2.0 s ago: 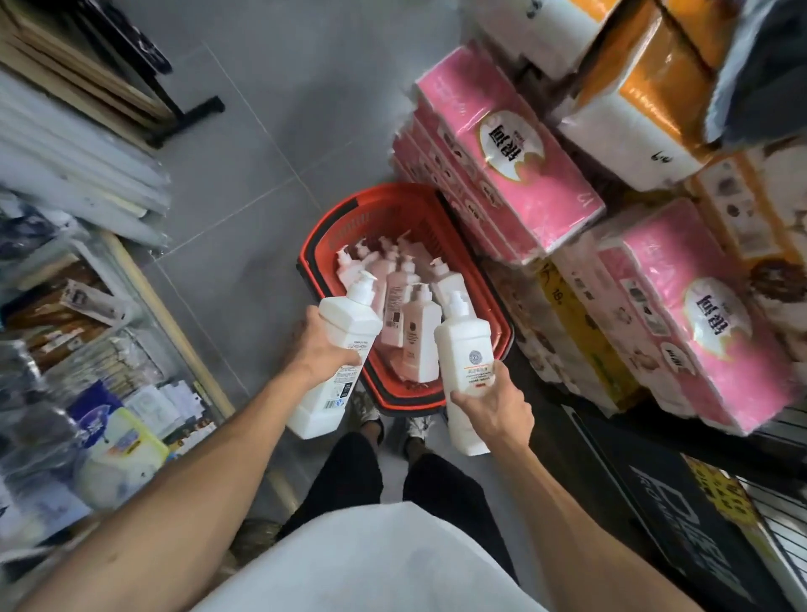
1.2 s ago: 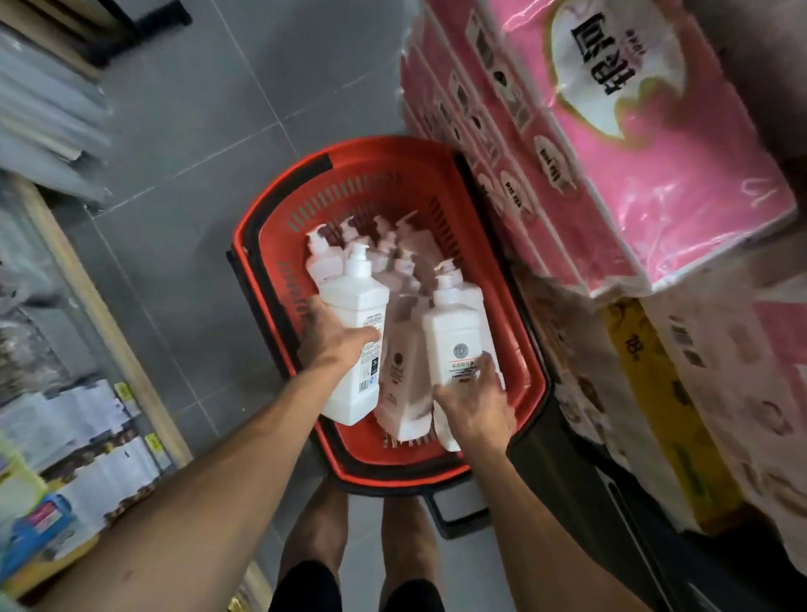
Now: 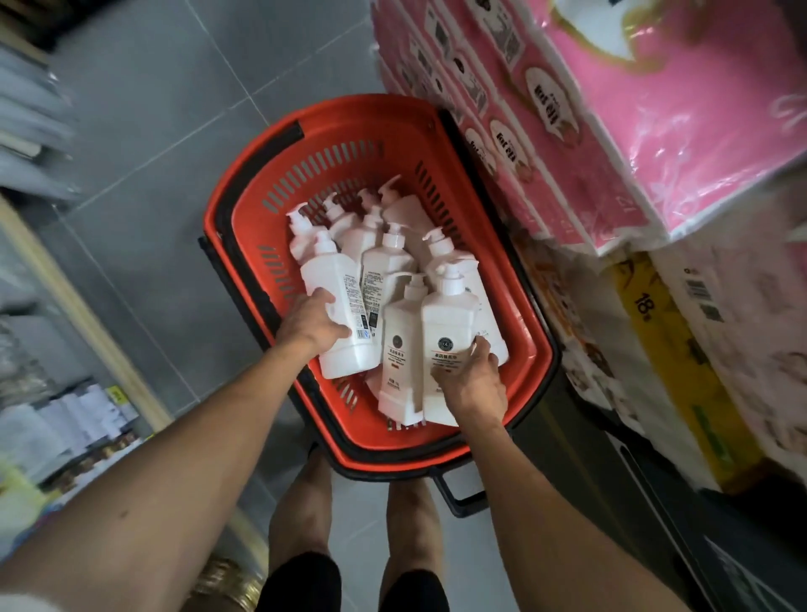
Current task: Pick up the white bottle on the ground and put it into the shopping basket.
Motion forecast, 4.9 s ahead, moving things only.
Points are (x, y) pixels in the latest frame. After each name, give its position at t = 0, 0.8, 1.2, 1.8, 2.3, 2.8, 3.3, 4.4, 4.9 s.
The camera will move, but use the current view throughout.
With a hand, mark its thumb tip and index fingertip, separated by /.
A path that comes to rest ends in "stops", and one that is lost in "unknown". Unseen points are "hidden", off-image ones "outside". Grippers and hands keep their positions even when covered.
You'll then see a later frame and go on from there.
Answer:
white pump bottle: (338, 309) (350, 328) (350, 328) hidden hidden hidden hidden hidden hidden
left hand: (350, 336)/(329, 300) (385, 493)/(434, 372) outside outside outside outside outside outside outside
right hand: (434, 367)/(472, 346) (518, 589)/(577, 525) outside outside outside outside outside outside outside

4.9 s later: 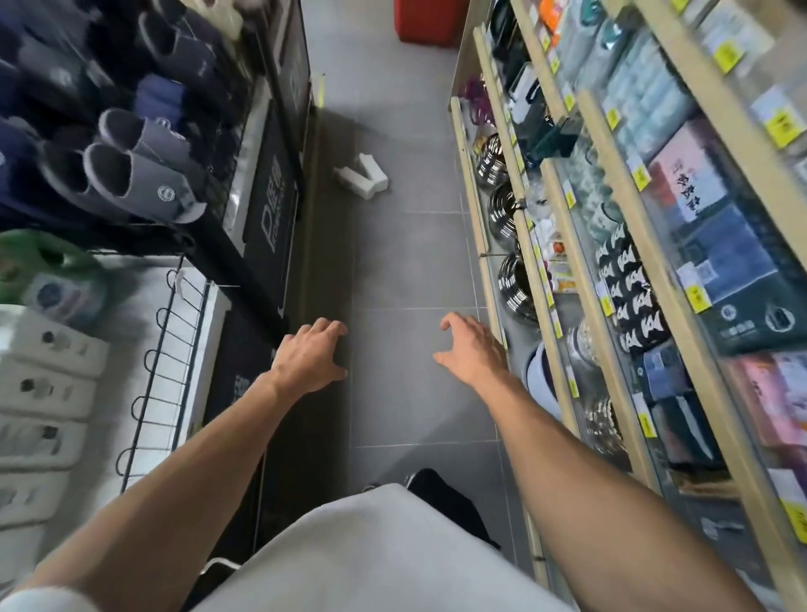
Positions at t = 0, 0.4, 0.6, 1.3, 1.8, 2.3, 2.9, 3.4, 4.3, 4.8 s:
left hand: (344, 373)/(344, 326) (373, 292)/(372, 254) (386, 265)/(380, 230) (358, 157)/(354, 130) (356, 111)/(351, 89) (361, 71)/(354, 54) (351, 49)/(346, 36) (340, 45)/(337, 32) (363, 124)/(354, 119) (357, 157)/(344, 159)
right hand: (438, 353)/(444, 325) (452, 284)/(455, 257) (456, 254)/(458, 228) (423, 153)/(424, 130) (411, 99)/(414, 82) (413, 57)/(415, 45) (393, 36)/(393, 25) (381, 36)/(382, 25) (377, 109)/(376, 103) (370, 151)/(375, 144)

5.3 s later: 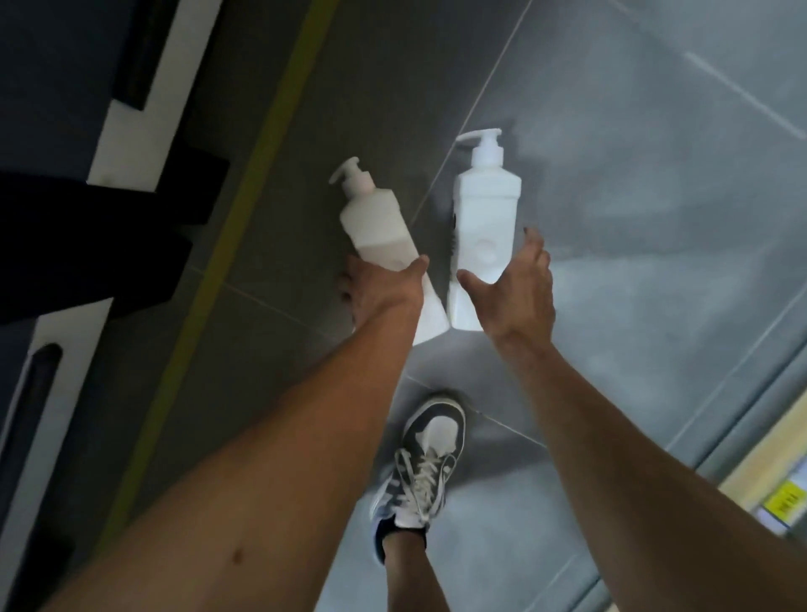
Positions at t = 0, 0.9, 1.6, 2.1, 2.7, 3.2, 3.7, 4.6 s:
white pump bottle: (390, 256) (357, 265) hidden hidden hidden hidden hidden hidden
white pump bottle: (483, 240) (539, 299) hidden hidden hidden hidden hidden hidden
left hand: (427, 259)/(353, 259) (414, 279)/(332, 251) unknown
right hand: (459, 272)/(528, 228) (498, 320)/(575, 307) unknown

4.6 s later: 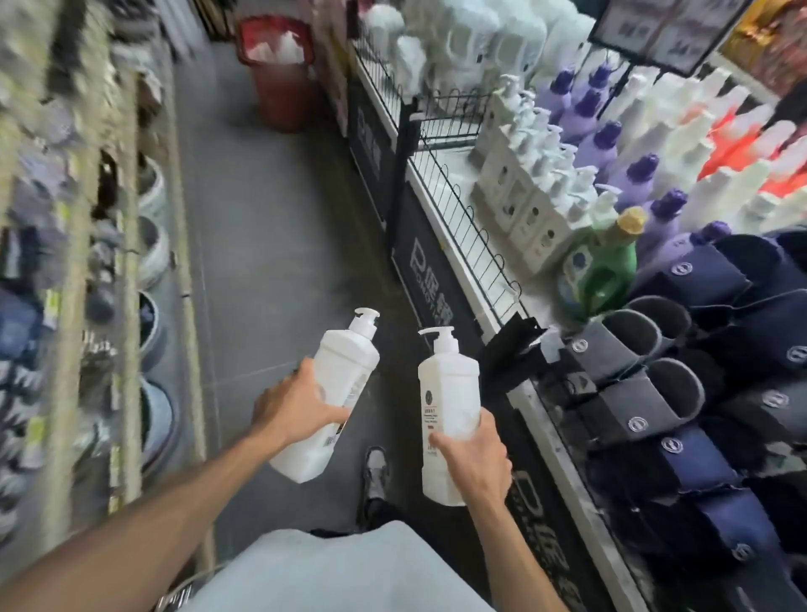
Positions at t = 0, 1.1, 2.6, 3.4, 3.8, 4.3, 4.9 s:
white pump bottle: (328, 399) (255, 242) (191, 98) (160, 49) (173, 26) (177, 6) outside
white pump bottle: (450, 420) (362, 232) (287, 97) (242, 50) (248, 24) (237, 5) outside
left hand: (347, 411)/(311, 378) (272, 245)/(236, 232) (207, 98)/(179, 94) (172, 53)/(149, 45) (184, 28)/(163, 22) (188, 6)/(169, 6) outside
right hand: (433, 435)/(469, 414) (353, 245)/(376, 226) (279, 101)/(299, 97) (233, 52)/(254, 50) (238, 25)/(259, 25) (230, 6)/(249, 6) outside

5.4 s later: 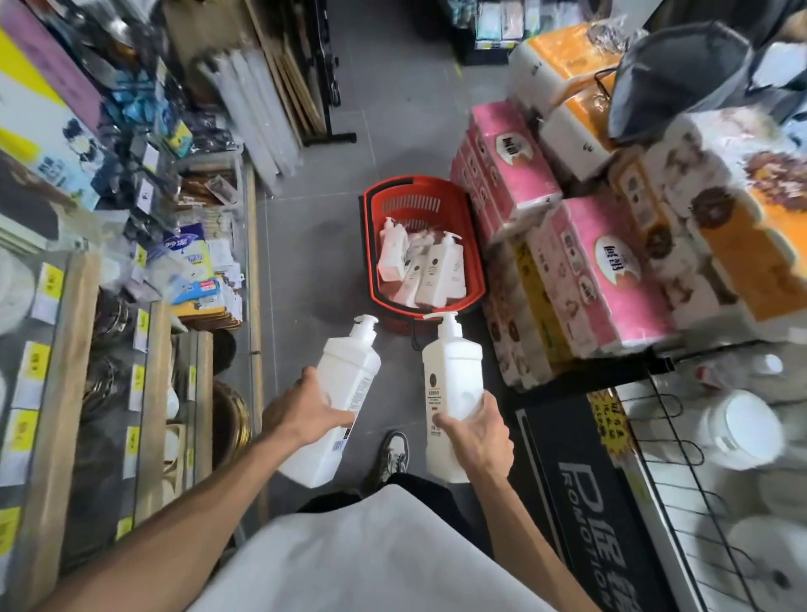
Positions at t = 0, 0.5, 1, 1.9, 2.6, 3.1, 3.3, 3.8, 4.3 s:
white pump bottle: (333, 405) (353, 331) (346, 260) (396, 232) (409, 244) (412, 260) (411, 262) (411, 259) (417, 250)
white pump bottle: (453, 403) (462, 337) (451, 277) (463, 254) (470, 255) (468, 253) (469, 255) (468, 255) (468, 246)
left hand: (353, 418)/(316, 387) (372, 341)/(338, 316) (363, 270)/(336, 252) (409, 237)/(386, 227) (421, 247)/(398, 240) (424, 263)/(401, 256) (422, 266)/(400, 258) (421, 260)/(399, 250) (426, 250)/(419, 235)
right hand: (436, 415)/(474, 402) (448, 346)/(480, 339) (437, 282)/(469, 280) (451, 257)/(476, 257) (459, 261)/(481, 260) (456, 261)/(478, 258) (455, 262)/(478, 259) (453, 262)/(477, 259) (463, 253)/(479, 250)

